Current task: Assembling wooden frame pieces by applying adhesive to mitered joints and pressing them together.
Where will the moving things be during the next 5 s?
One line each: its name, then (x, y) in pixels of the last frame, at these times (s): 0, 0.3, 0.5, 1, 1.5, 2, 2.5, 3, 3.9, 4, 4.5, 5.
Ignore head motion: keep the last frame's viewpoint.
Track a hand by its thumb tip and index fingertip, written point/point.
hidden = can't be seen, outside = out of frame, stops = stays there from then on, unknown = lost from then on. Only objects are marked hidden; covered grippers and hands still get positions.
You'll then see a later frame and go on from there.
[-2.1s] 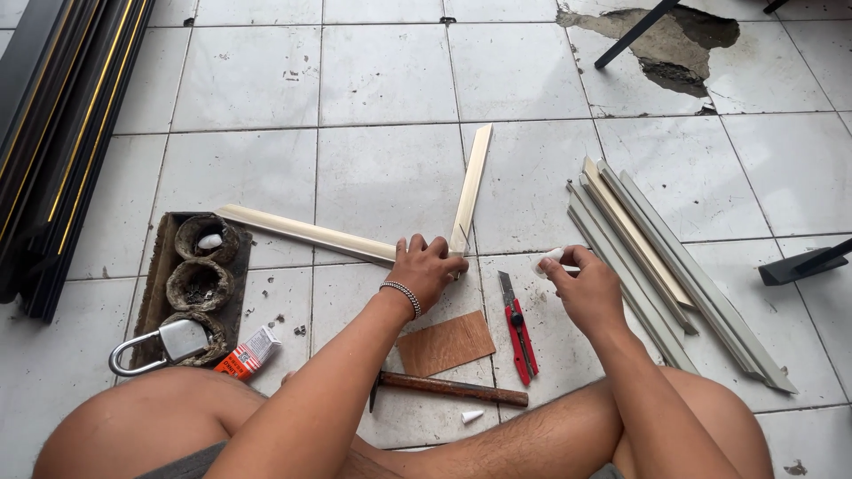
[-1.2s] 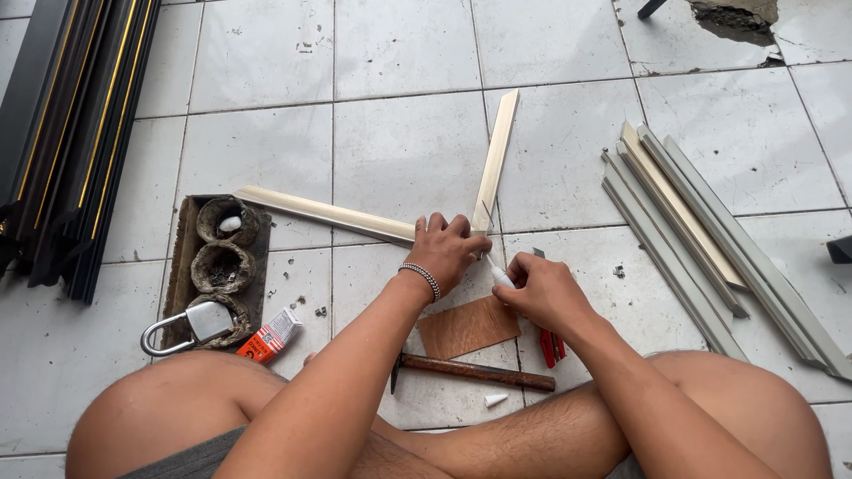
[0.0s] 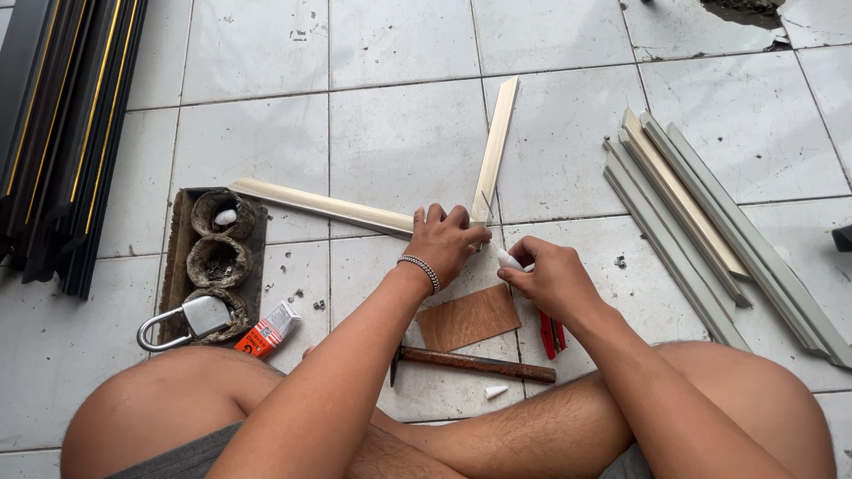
small white glue bottle: (509, 261) (505, 269) (504, 269) (503, 269) (502, 268) (502, 267) (501, 267) (501, 266) (501, 267) (502, 267) (575, 227) (575, 228)
right hand: (506, 275)/(516, 264) (500, 281)/(514, 276) (500, 280)/(513, 277) (499, 279)/(512, 275) (498, 279)/(512, 276) (503, 275)/(512, 275) (504, 275)/(513, 275) (504, 274)/(512, 276) (502, 273)/(512, 275) (505, 276)/(515, 276) (572, 236)/(584, 225) (570, 240)/(582, 224)

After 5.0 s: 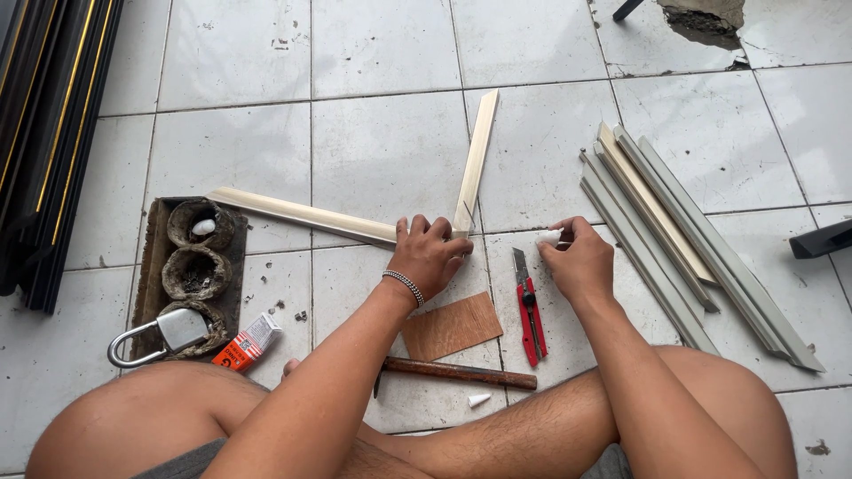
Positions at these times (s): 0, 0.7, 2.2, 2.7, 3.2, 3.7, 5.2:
L-shaped cream frame section: (462, 222) (462, 222) (462, 222) (462, 222) (462, 222) (462, 246) (404, 227)
left hand: (456, 259)/(462, 249) (457, 260)/(462, 248) (334, 170)/(334, 159) (379, 173)/(371, 150) (416, 254)/(419, 222) (421, 253)/(419, 231) (416, 221)/(405, 178)
right hand: (545, 249)/(556, 234) (543, 254)/(552, 235) (483, 270)/(483, 272) (483, 260)/(479, 281) (483, 260)/(478, 282) (483, 257)/(479, 255) (460, 256)/(470, 241)

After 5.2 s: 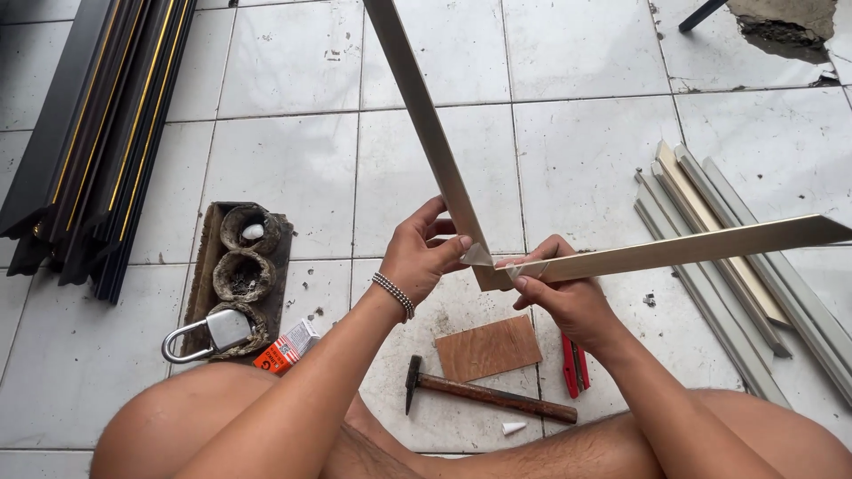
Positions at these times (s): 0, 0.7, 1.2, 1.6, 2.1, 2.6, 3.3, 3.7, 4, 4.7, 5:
small white glue bottle: (596, 266) (596, 266) (596, 266) (596, 266) (596, 266) (596, 255) (532, 293) (527, 290) stops
L-shaped cream frame section: (490, 274) (483, 271) (479, 266) (471, 263) (475, 272) (478, 276) (478, 276) (481, 277) (483, 280) stops
left hand: (468, 241)/(458, 195) (460, 237)/(449, 194) (484, 280)/(484, 193) (483, 273)/(481, 230) (485, 279)/(484, 240) (482, 279)/(482, 240) (480, 284)/(492, 249) (482, 284)/(495, 251) (482, 286)/(499, 254) stops
right hand: (512, 279)/(523, 263) (507, 279)/(520, 266) (496, 279)/(497, 246) (489, 297)/(487, 251) (624, 286)/(646, 253) (583, 260)/(582, 250) (517, 305)/(521, 285) (513, 302)/(515, 284) (511, 303)/(514, 285) (506, 302)/(513, 298) (505, 302)/(515, 308)

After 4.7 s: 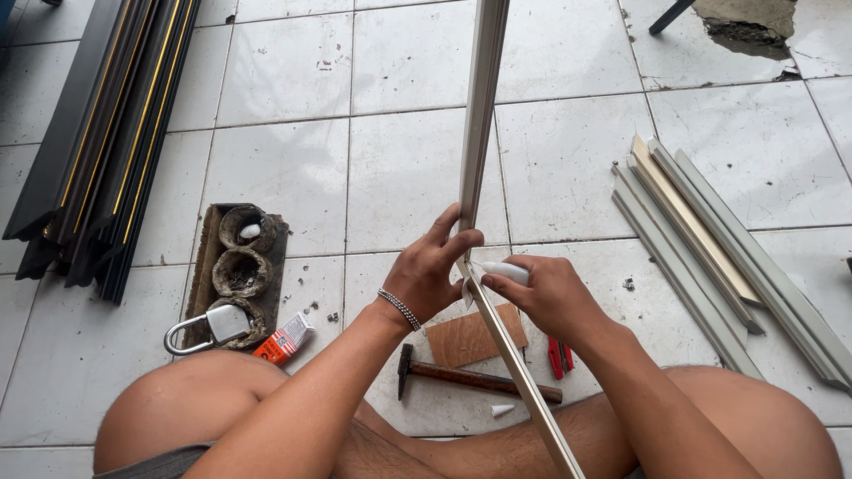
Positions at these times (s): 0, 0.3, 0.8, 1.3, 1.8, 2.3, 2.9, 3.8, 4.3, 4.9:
small white glue bottle: (506, 271) (505, 274) (505, 274) (504, 276) (503, 275) (530, 255) (534, 247) (528, 247) (527, 251) (530, 263)
L-shaped cream frame section: (465, 266) (465, 268) (465, 269) (466, 271) (466, 270) (461, 267) (459, 265) (457, 262) (462, 265) (483, 253)
left hand: (471, 276)/(487, 241) (471, 276)/(488, 242) (472, 276)/(486, 242) (472, 277)/(487, 243) (471, 277)/(487, 242) (467, 274)/(482, 240) (462, 272)/(475, 239) (462, 269)/(472, 235) (466, 269)/(472, 232) (469, 266)/(462, 234)
right hand: (489, 283)/(496, 280) (488, 283)/(499, 290) (487, 282)/(501, 296) (486, 281)/(502, 298) (486, 281)/(502, 299) (515, 255)/(515, 264) (523, 245)/(525, 248) (518, 248)/(521, 249) (517, 252)/(515, 248) (515, 269)/(509, 268)

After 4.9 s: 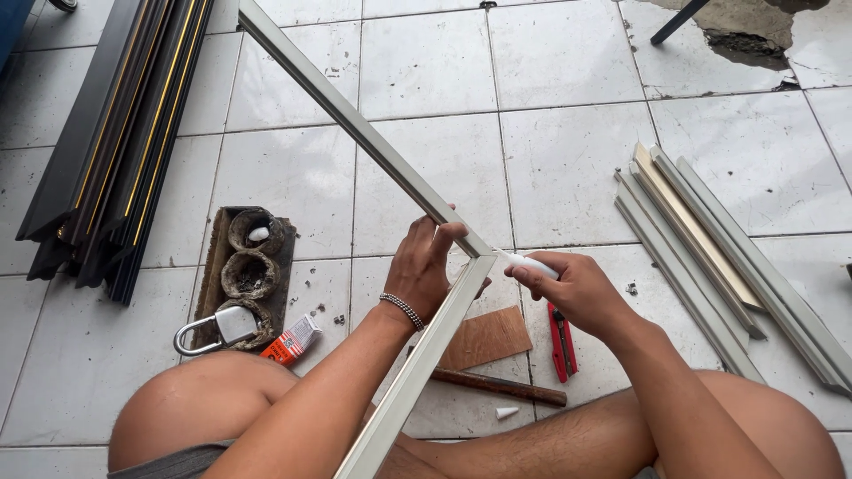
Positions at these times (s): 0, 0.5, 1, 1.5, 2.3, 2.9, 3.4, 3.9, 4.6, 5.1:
small white glue bottle: (531, 266) (534, 269) (533, 270) (532, 270) (535, 271) (558, 252) (585, 261) stops
L-shaped cream frame section: (485, 257) (486, 261) (486, 261) (487, 260) (485, 261) (486, 251) (494, 234) (515, 249) stops
left hand: (471, 269)/(464, 238) (472, 266)/(473, 239) (466, 266)/(474, 241) (463, 265)/(473, 240) (463, 266)/(471, 240) (489, 275)/(460, 233) (494, 274)/(455, 225) (497, 280)/(478, 233) (485, 281)/(485, 235) (502, 283)/(485, 237)
right hand: (516, 272)/(510, 272) (514, 276)/(517, 277) (512, 279)/(516, 282) (514, 277)/(517, 281) (514, 276)/(517, 278) (543, 251)/(538, 258) (580, 279)/(583, 257) (553, 235)/(561, 219) (530, 237)/(535, 222) (518, 237)/(526, 225)

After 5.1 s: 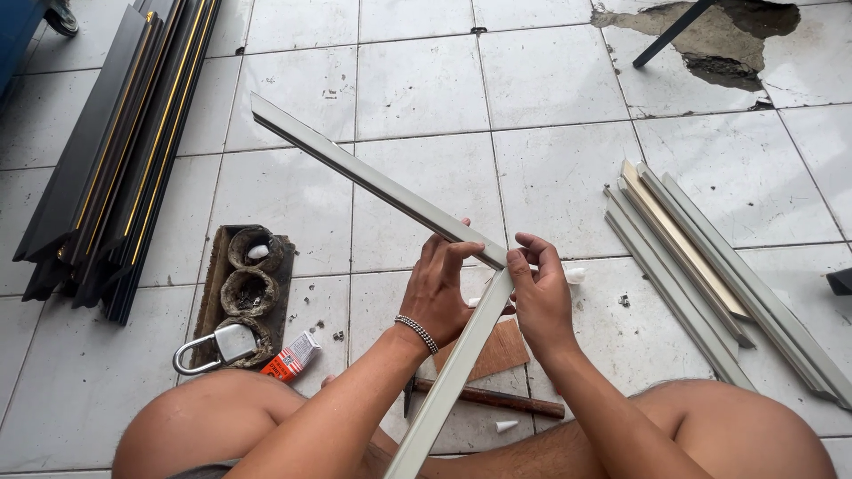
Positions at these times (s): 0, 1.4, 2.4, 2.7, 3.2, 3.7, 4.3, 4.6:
L-shaped cream frame section: (506, 266) (487, 276) (471, 255) stops
long grey mitered frame strip: (760, 290) (760, 290) (760, 290) (760, 290) (760, 290) (760, 290) (790, 278) (809, 228)
left hand: (498, 295)/(481, 252) (483, 260)/(457, 227) (404, 239)/(389, 239) (408, 234)/(403, 233) (436, 242)/(430, 243) (445, 242)/(455, 258) (447, 241)/(457, 258) (458, 245)/(467, 256)
right hand: (512, 251)/(519, 240) (546, 246)/(530, 255) (530, 248)/(511, 246) (531, 243)/(508, 242) (791, 184)/(778, 162) (775, 256)/(782, 244) (761, 256)/(747, 229) (766, 221)/(760, 201)

